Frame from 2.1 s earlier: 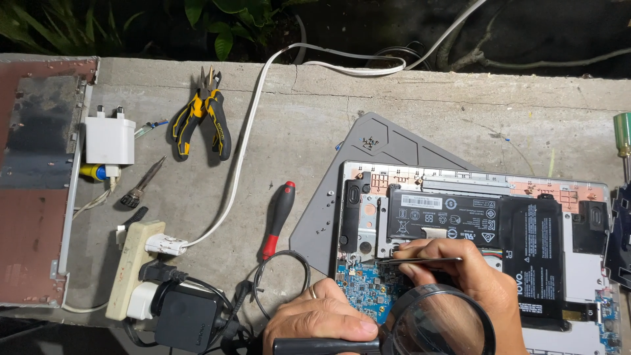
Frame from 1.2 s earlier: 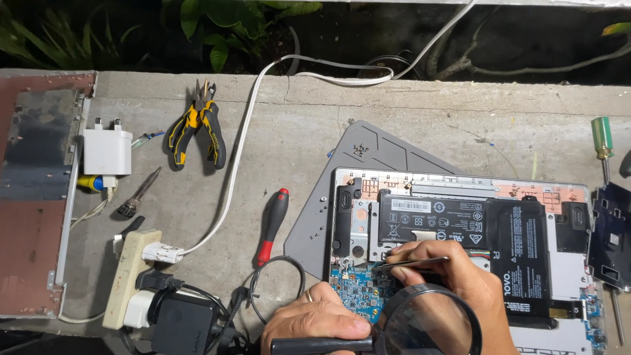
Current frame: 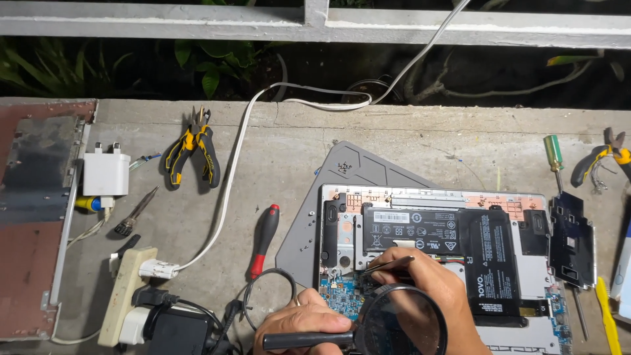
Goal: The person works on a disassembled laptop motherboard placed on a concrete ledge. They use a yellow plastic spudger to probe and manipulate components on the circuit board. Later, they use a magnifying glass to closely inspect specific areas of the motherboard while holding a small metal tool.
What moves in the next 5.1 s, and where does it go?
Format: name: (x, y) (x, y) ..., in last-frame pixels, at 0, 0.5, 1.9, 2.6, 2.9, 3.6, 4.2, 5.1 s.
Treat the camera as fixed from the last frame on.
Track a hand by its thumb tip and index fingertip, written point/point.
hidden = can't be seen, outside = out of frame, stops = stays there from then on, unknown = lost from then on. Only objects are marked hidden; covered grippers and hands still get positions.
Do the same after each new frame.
black-handled magnifying glass: (380, 329) (379, 335) (378, 348) (389, 341) (385, 340) stops
metal tweezers: (385, 265) (385, 266) (413, 269) (375, 299) (370, 301) stops
left hand: (335, 345)/(344, 314) outside/(347, 325) outside/(340, 338) (340, 352)/(354, 325) (332, 349)/(353, 327) (327, 343)/(353, 329) (321, 340)/(351, 330) (327, 342)/(354, 328)
right hand: (399, 279)/(383, 270) (379, 275)/(379, 274) (400, 277)/(401, 273) (383, 315)/(381, 305) (377, 306)/(373, 308) (373, 322)/(374, 309) (374, 318)/(378, 310) (379, 324)/(379, 308)

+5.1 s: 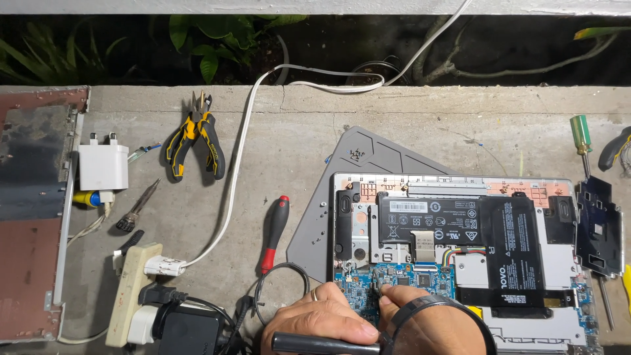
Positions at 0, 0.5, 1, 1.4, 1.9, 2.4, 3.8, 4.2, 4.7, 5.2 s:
left hand: (347, 348)/(373, 329) (347, 351)/(373, 331) (352, 351)/(375, 332) (353, 349)/(376, 332) (350, 350)/(375, 332) (356, 350)/(377, 332) (353, 353)/(376, 333) (358, 354)/(378, 335) (360, 354)/(379, 333) outside/(375, 328)
right hand: (389, 315)/(389, 298) (388, 322)/(386, 300) (392, 328)/(386, 299) (389, 321)/(385, 299) (403, 330)/(385, 288) (381, 324)/(377, 310) (382, 317)/(380, 304) (380, 321)/(379, 309) (381, 321)/(378, 305) (396, 311)/(388, 305)

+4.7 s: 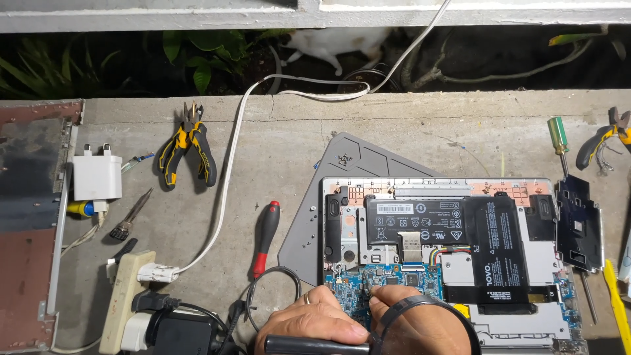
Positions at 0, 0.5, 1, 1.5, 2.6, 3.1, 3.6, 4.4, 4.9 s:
metal tweezers: (370, 292) (380, 295) (377, 289) (377, 290) (383, 298) (382, 299) (382, 299) (377, 294) (376, 291)
left hand: (344, 348)/(364, 329) (345, 353)/(360, 325) (339, 345)/(362, 327) (341, 346)/(366, 328) (342, 342)/(364, 328) (338, 344)/(363, 332) (338, 346)/(361, 331) (327, 346)/(358, 332) (331, 344)/(360, 329)
right hand: (373, 322)/(372, 306) (386, 310)/(379, 305) (387, 314)/(379, 296) (387, 299)/(382, 288) (394, 306)/(389, 298) (394, 308)/(388, 303) (391, 307)/(390, 309) (394, 318)/(380, 300) (385, 300)/(382, 294)

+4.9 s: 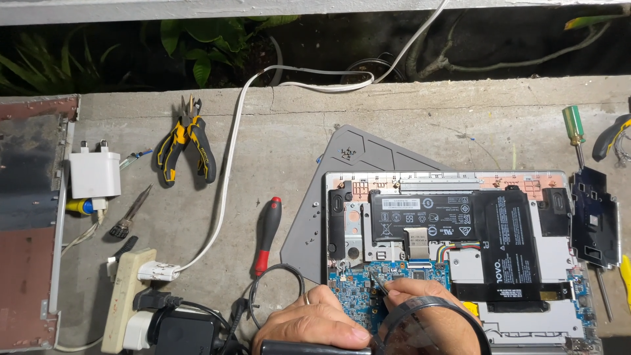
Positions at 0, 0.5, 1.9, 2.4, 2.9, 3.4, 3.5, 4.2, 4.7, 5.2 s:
right hand: (391, 297)/(388, 290) (400, 313)/(388, 291) (388, 297)/(382, 293) (383, 298)/(387, 293) (386, 300)/(385, 298) (383, 298)/(386, 297) (383, 297)/(386, 297) (383, 304)/(388, 296) stops

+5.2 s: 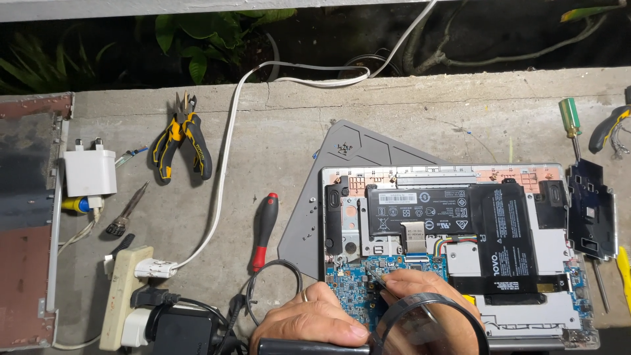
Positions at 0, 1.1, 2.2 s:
left hand: (337, 351)/(363, 331) (332, 348)/(361, 330) (360, 352)/(350, 345)
right hand: (381, 299)/(384, 289) (383, 295)/(387, 286) (456, 312)/(466, 326)

